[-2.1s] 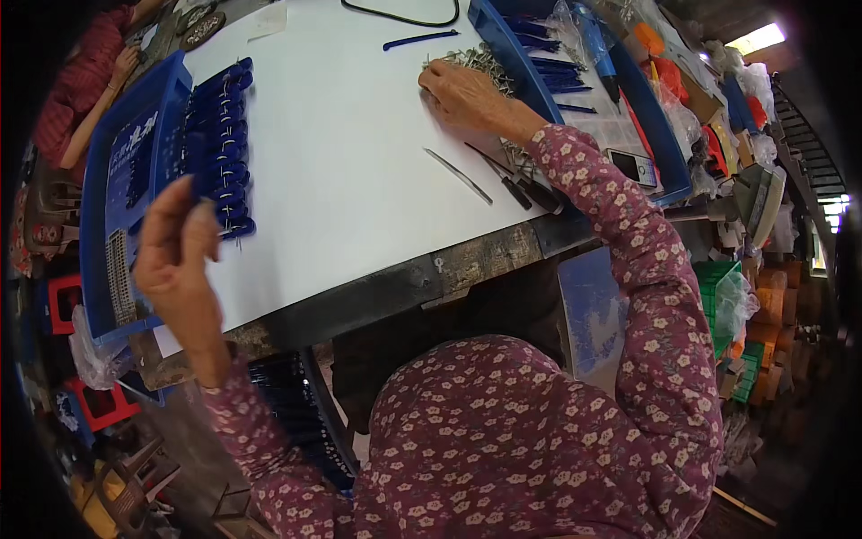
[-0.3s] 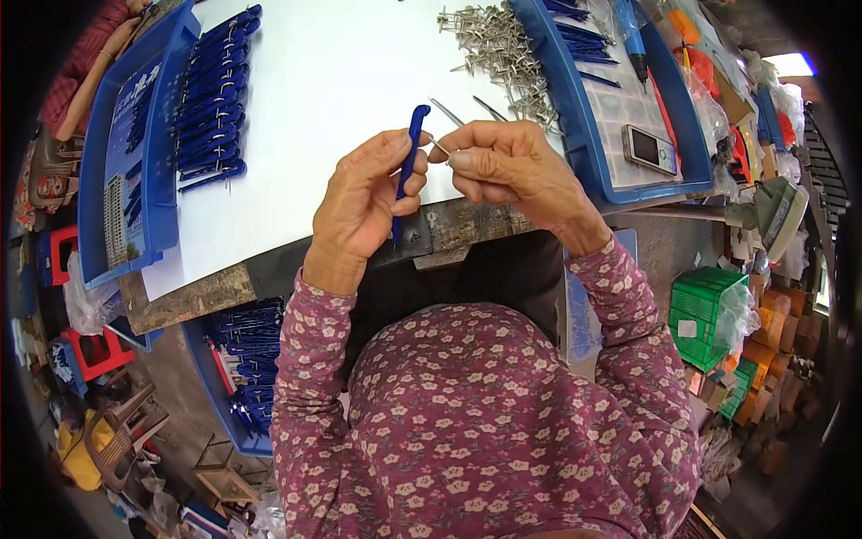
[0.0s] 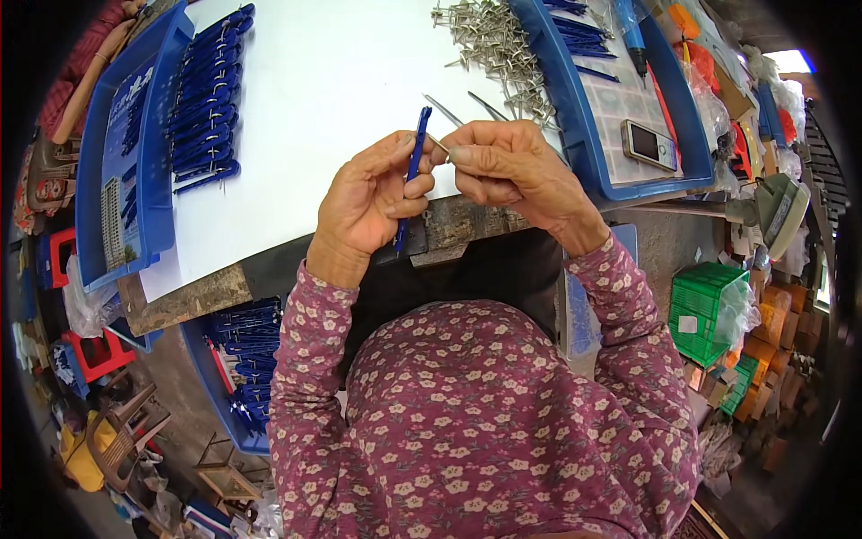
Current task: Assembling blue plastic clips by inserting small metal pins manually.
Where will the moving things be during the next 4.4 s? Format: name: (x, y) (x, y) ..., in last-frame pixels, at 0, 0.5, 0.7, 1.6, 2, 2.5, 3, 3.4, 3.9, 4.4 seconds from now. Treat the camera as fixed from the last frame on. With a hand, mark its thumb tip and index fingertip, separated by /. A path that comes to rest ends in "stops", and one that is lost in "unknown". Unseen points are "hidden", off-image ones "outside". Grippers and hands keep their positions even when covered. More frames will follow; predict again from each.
blue plastic clip arm: (412, 170) (417, 176) (419, 178) (425, 180) (418, 192) (417, 192) (424, 187) stops
small metal pin: (440, 146) (444, 151) (446, 156) (447, 178) (443, 176) (439, 176) (446, 179) stops
left hand: (400, 136)/(426, 145) (416, 142)/(433, 147) (421, 143)/(439, 149) (444, 174)/(444, 165) (432, 171)/(444, 172) (431, 174)/(446, 172) (441, 179)/(449, 173) (441, 184)/(445, 174) stops
right hand: (461, 146)/(436, 161) (460, 151)/(441, 168) (464, 157)/(445, 169) (461, 177)/(446, 187) (455, 179)/(444, 186) (454, 178)/(443, 188) (457, 184)/(449, 192) (457, 190)/(445, 195) stops

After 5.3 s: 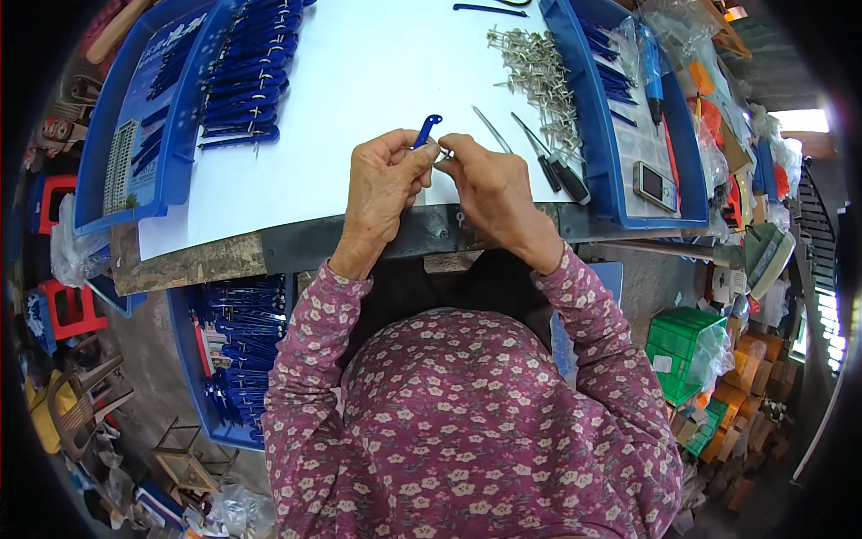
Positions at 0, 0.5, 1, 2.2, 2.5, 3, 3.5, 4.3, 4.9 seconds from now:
blue plastic clip arm: (416, 147) (406, 144) (421, 141) (460, 133) (460, 127) stops
small metal pin: (443, 151) (433, 151) (444, 154) (481, 151) (479, 146) (484, 151) (485, 152) (478, 146) (478, 147)
left hand: (437, 146)/(440, 152) (427, 142)/(429, 149) (440, 144)/(443, 152) (483, 138)/(482, 144) (483, 132)/(483, 139) (483, 137)/(483, 143) stops
right hand: (450, 163)/(446, 141) (439, 156)/(435, 157) (449, 156)/(439, 172) (492, 149)/(466, 167) (480, 149)/(481, 144) (498, 148)/(472, 168) (497, 141)/(468, 165) (480, 147)/(468, 154) (487, 142)/(468, 158)

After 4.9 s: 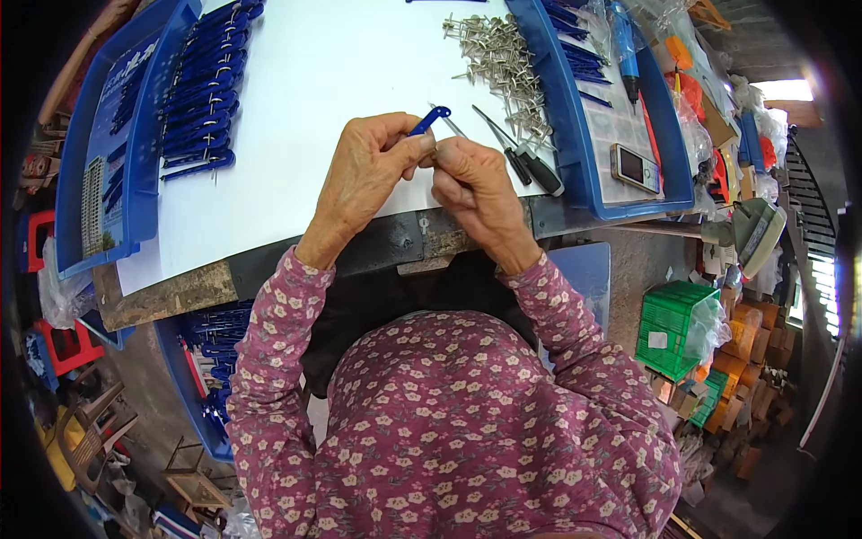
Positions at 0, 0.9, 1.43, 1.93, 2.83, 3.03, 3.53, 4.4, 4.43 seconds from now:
blue plastic clip arm: (416, 132) (410, 127) (412, 134) (417, 136) (399, 160) (410, 164) (414, 168) (410, 158) (411, 158)
small metal pin: (435, 152) (430, 144) (431, 150) (437, 144) (444, 161) (449, 165) (468, 149) stops
left hand: (434, 137)/(436, 151) (428, 132)/(431, 140) (427, 138)/(431, 150) (421, 140)/(426, 137) (407, 132)/(417, 135) (411, 137)/(426, 141) (409, 135)/(430, 142) (407, 122)/(433, 130) (408, 121)/(435, 130)
right hand: (445, 145)/(426, 165) (439, 140)/(430, 140) (441, 144)/(420, 163) (433, 154)/(441, 138) (435, 174)/(438, 155) (445, 176)/(443, 166) (452, 151)/(459, 117) (476, 156)/(436, 144) (475, 156)/(436, 145)

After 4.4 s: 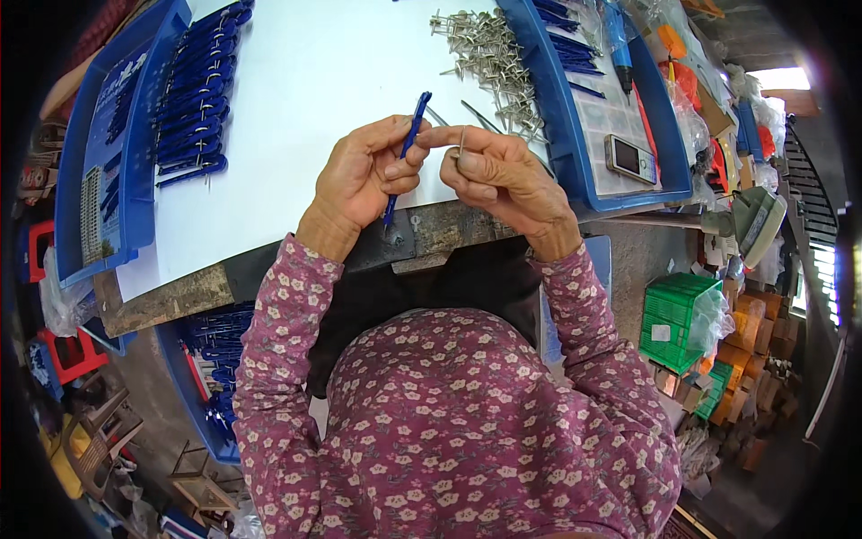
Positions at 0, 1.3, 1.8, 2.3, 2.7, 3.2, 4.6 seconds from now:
blue plastic clip arm: (403, 156) (419, 156) (420, 159) (427, 149) (426, 152) (431, 148) (431, 167)
left hand: (398, 120)/(425, 128) (427, 131)/(441, 145) (429, 134)/(443, 147) (440, 151)/(448, 154) (447, 159)/(449, 154) (455, 153)/(456, 150) (445, 158)/(462, 157)
right hand: (466, 151)/(426, 142) (452, 160)/(443, 158) (453, 165)/(443, 159) (445, 174)/(438, 166) (448, 173)/(438, 164) (457, 169)/(444, 156) (458, 177)/(453, 171)

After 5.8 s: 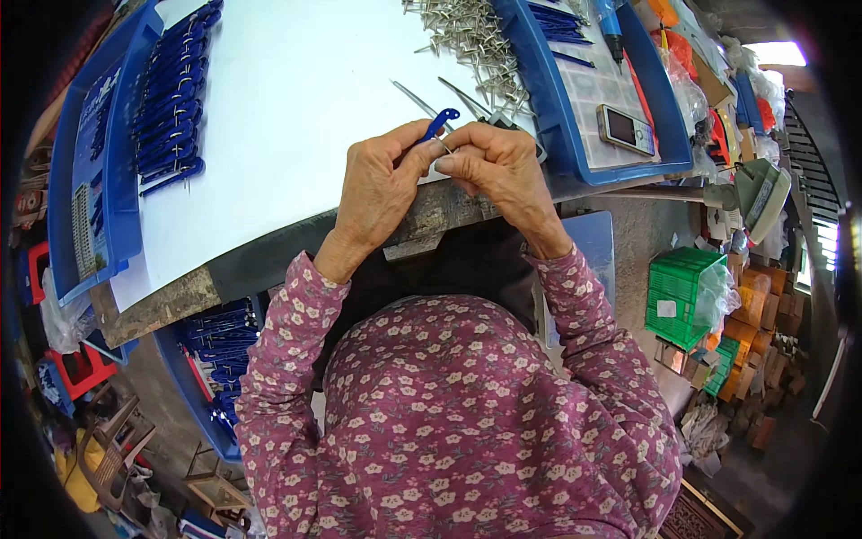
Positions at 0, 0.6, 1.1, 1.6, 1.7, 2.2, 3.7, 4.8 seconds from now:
blue plastic clip arm: (416, 144) (403, 139) (399, 138) (391, 135) (394, 133) (387, 131) (367, 128) (385, 128)
small metal pin: (444, 146) (439, 148) (432, 150) (417, 149) (422, 147) (413, 142) (390, 136) (402, 143)
left hand: (438, 143)/(444, 132) (428, 137)/(433, 136) (425, 140)/(430, 141) (414, 136)/(417, 141) (414, 136)/(417, 141) (412, 134)/(415, 138) (387, 130)/(391, 137) (399, 131)/(400, 129)
right hand: (442, 161)/(440, 158) (436, 158)/(435, 143) (436, 155)/(423, 158) (422, 153)/(411, 157) (425, 148)/(411, 159) (416, 142)/(404, 150) (387, 141)/(382, 146) (406, 140)/(392, 146)

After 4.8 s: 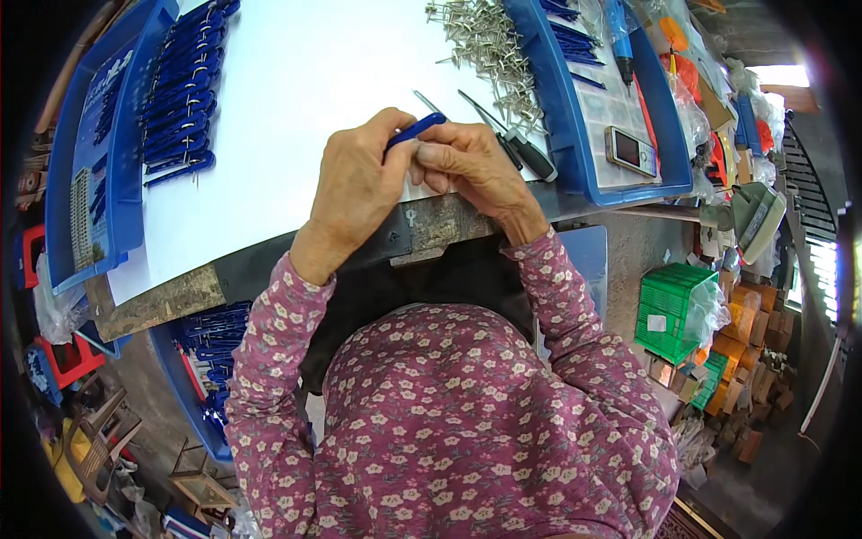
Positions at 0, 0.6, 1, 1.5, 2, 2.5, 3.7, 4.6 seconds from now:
blue plastic clip arm: (400, 137) (415, 147) (406, 160) (415, 155) (407, 148) (378, 147) (384, 186) (380, 194)
small metal pin: (415, 154) (427, 155) (435, 156) (447, 157) (441, 148) (423, 124) (416, 137) (413, 147)
blue plastic clip arm: (586, 81) (586, 81) (586, 81) (586, 81) (566, 72) (631, 66) (457, 158) (447, 168)
left hand: (414, 142)/(414, 140) (424, 150)/(418, 146) (429, 157)/(419, 162) (435, 150)/(441, 148) (429, 137)/(438, 143) (403, 119)/(422, 126) (412, 142)/(427, 132) (407, 150)/(422, 142)
right hand: (420, 152)/(405, 155) (436, 150)/(418, 141) (438, 174)/(435, 170) (580, 85)/(576, 83) (558, 78)/(562, 68) (611, 58)/(609, 51) (455, 135)/(415, 132) (443, 152)/(423, 133)

